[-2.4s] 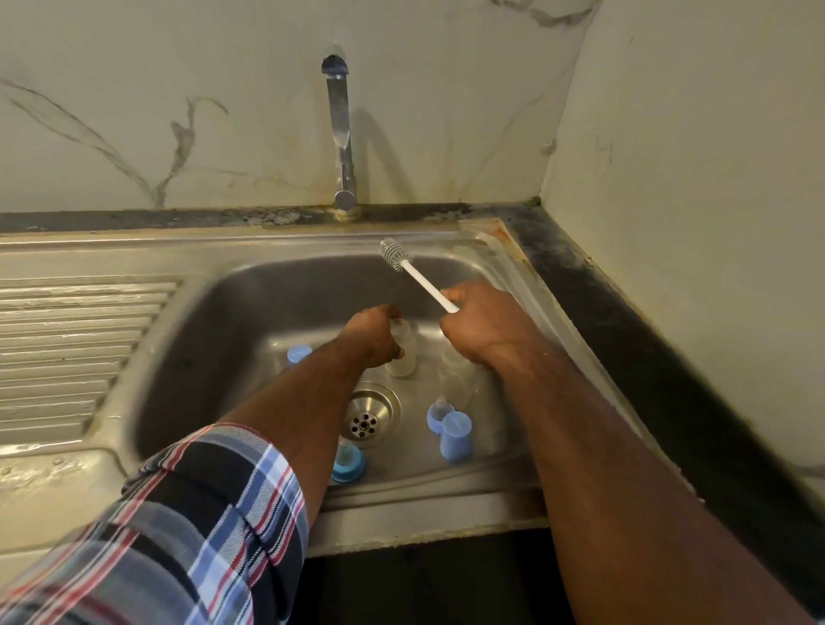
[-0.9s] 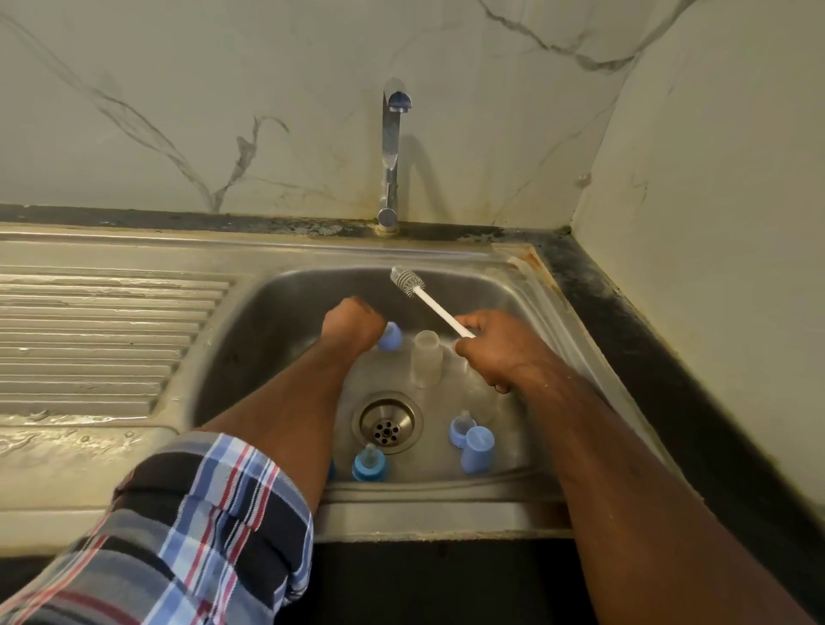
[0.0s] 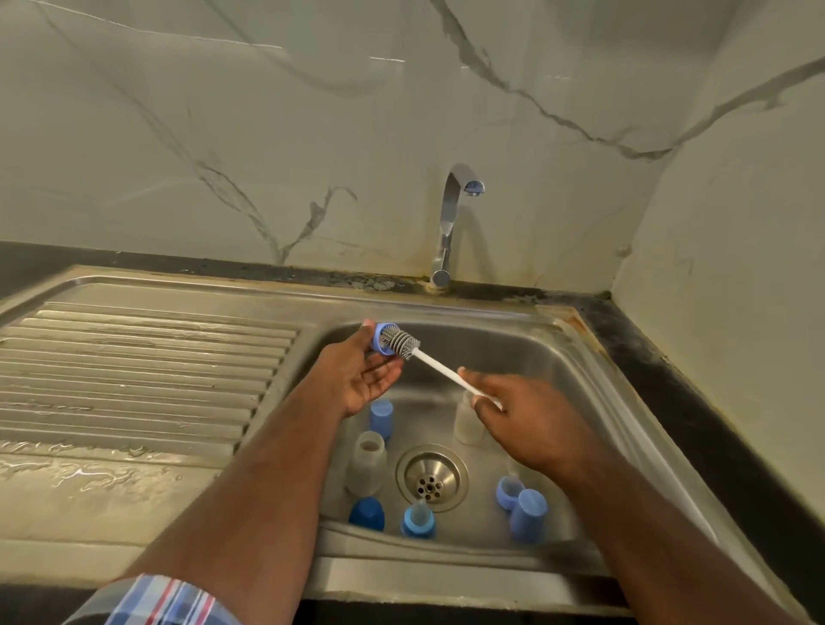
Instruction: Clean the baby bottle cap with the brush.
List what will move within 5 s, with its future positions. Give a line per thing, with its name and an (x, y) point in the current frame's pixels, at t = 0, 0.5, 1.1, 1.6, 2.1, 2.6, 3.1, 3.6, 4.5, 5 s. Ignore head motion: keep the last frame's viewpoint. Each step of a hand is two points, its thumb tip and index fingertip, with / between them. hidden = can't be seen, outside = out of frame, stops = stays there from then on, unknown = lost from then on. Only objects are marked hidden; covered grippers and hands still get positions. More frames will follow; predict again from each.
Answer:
white bottle brush with grey bristles: (451, 374) (447, 370) (444, 378) (441, 365) (449, 368) (444, 375) (445, 371) (450, 365) (454, 357) (449, 374)
light blue bottle cap with clear nipple: (383, 339) (387, 339) (391, 337) (396, 330) (398, 330) (399, 324) (398, 327) (395, 319) (383, 320) (386, 327)
left hand: (375, 322)/(391, 343) (379, 322)/(391, 344) (379, 324)/(395, 337) (381, 323)/(395, 328) (383, 322)/(399, 334) (391, 314)/(401, 323) (389, 317)/(397, 326) (383, 312)/(391, 313) (377, 304)/(388, 319) (381, 307)/(387, 322)
right hand: (474, 388)/(458, 358) (472, 383)/(455, 348) (461, 389)/(447, 359) (470, 387)/(449, 345) (469, 381)/(458, 347) (460, 386)/(441, 375) (457, 381)/(448, 356) (462, 378)/(451, 358) (471, 369)/(462, 333) (466, 388)/(456, 354)

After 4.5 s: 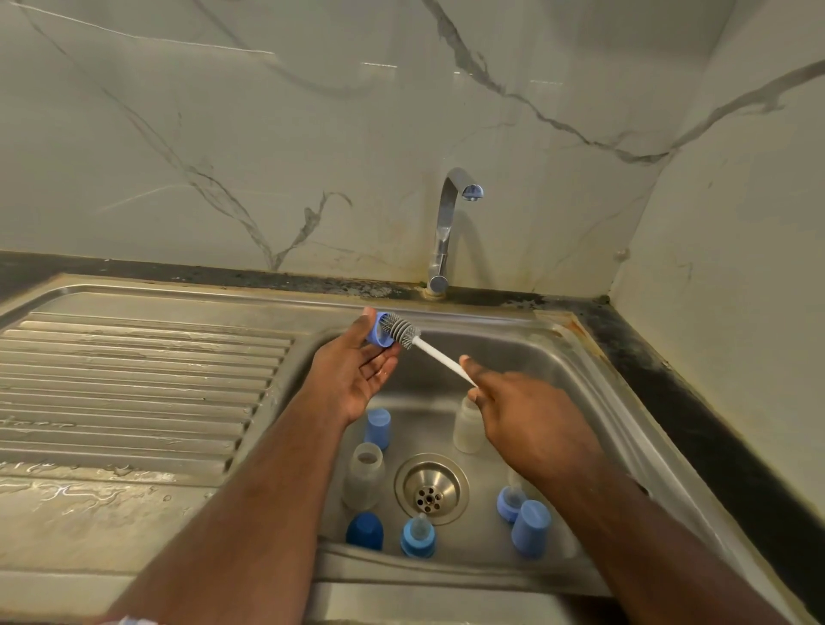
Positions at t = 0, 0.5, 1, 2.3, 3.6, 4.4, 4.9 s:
white bottle brush with grey bristles: (454, 366) (448, 384) (444, 391) (442, 390) (443, 376) stops
left hand: (374, 312)/(385, 327) (378, 315)/(384, 330) (378, 317)/(387, 333) (376, 329)/(385, 330) (374, 323)/(383, 327) stops
right hand: (472, 379)/(461, 341) (467, 398)/(456, 363) (463, 404)/(447, 365) (464, 407)/(444, 376) (465, 391)/(449, 352) (468, 395)/(450, 360) (465, 400)/(449, 367)

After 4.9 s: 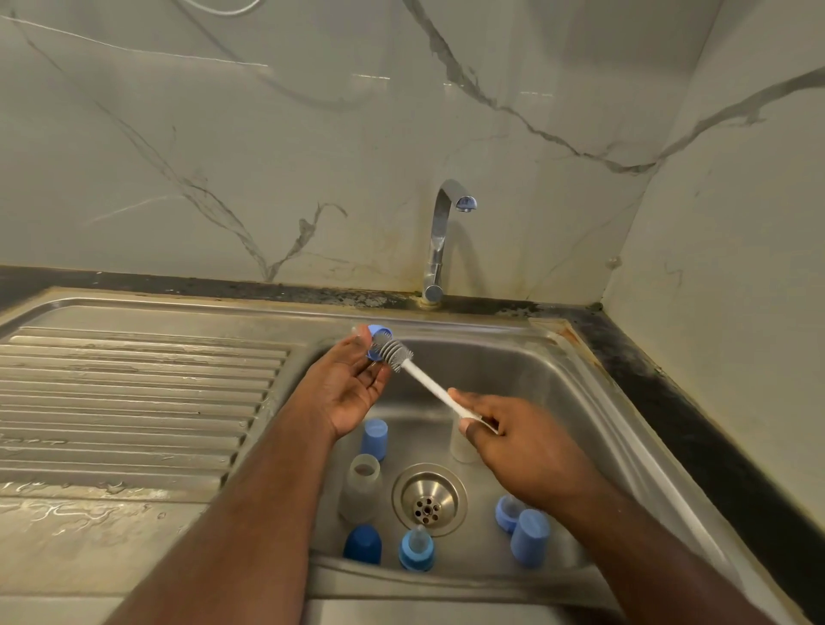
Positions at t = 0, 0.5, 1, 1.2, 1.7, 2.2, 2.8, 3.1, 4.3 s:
left hand: (370, 328)/(380, 337) (375, 339)/(383, 343) (373, 340)/(384, 337) (379, 346)/(389, 342) (376, 337)/(386, 345) (369, 336)/(385, 340) (373, 346)/(392, 345) (381, 344)/(391, 355) (372, 336)/(381, 341)
right hand: (462, 410)/(445, 376) (465, 405)/(451, 369) (456, 413)/(443, 378) (468, 410)/(454, 375) (463, 415)/(446, 381) (463, 412)/(447, 378) (469, 410)/(454, 373) (469, 408)/(454, 371) (460, 425)/(443, 395)

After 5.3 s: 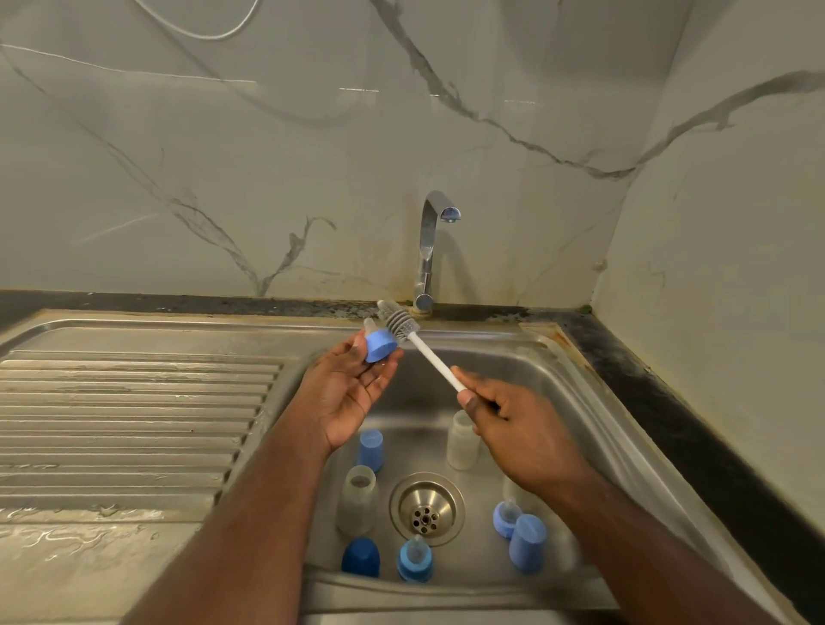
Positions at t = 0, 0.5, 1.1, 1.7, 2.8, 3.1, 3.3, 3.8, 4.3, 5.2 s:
left hand: (364, 339)/(378, 336) (374, 347)/(378, 333) (367, 336)/(379, 332) (372, 337)/(381, 332) (379, 347)/(384, 336) (377, 350)/(382, 339) (372, 347)/(378, 333) (371, 335)/(381, 335) (364, 333)/(378, 329) (361, 332)/(373, 319)

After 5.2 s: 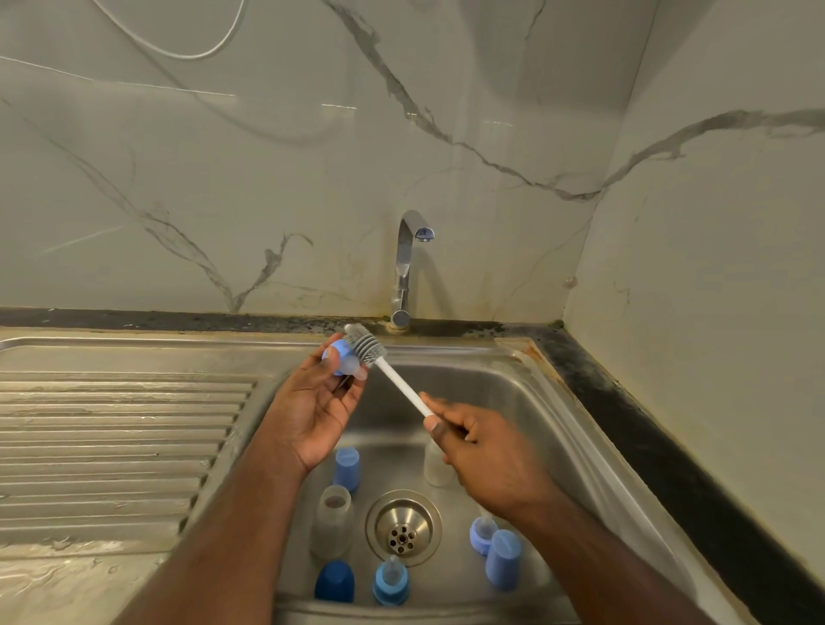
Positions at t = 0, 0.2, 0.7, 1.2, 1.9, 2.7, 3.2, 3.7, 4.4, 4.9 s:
light blue bottle cap with clear nipple: (343, 357) (345, 357) (343, 368) (350, 367) (347, 360) (350, 360) (345, 365) (354, 366) (363, 368) (357, 361)
left hand: (336, 349)/(348, 336) (337, 351)/(350, 336) (335, 356)/(353, 344) (342, 352)/(349, 342) (336, 352)/(347, 337) (344, 352)/(355, 344) (335, 352)/(353, 352) (355, 366)/(355, 349) (356, 359)/(366, 358) (343, 349)/(366, 359)

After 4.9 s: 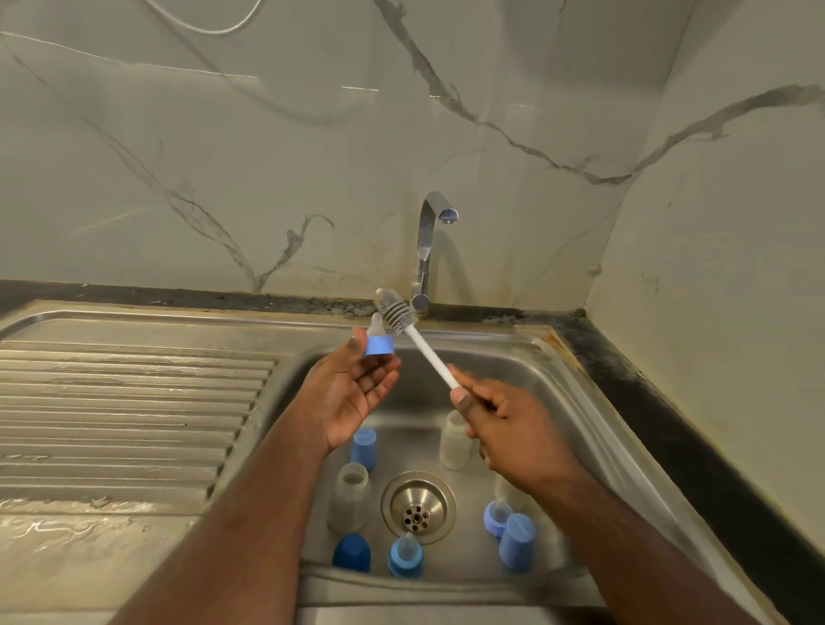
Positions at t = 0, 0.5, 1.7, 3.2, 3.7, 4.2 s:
white bottle brush with grey bristles: (440, 366) (446, 373) (450, 379) (433, 380) (443, 372) (431, 380)
light blue bottle cap with clear nipple: (378, 341) (374, 347) (390, 351) (360, 345) (370, 347) (361, 351)
left hand: (364, 329)/(386, 340) (375, 338)/(376, 333) (384, 354)/(384, 330) (350, 334)/(367, 339) (360, 332)/(387, 350) (360, 345)/(387, 357)

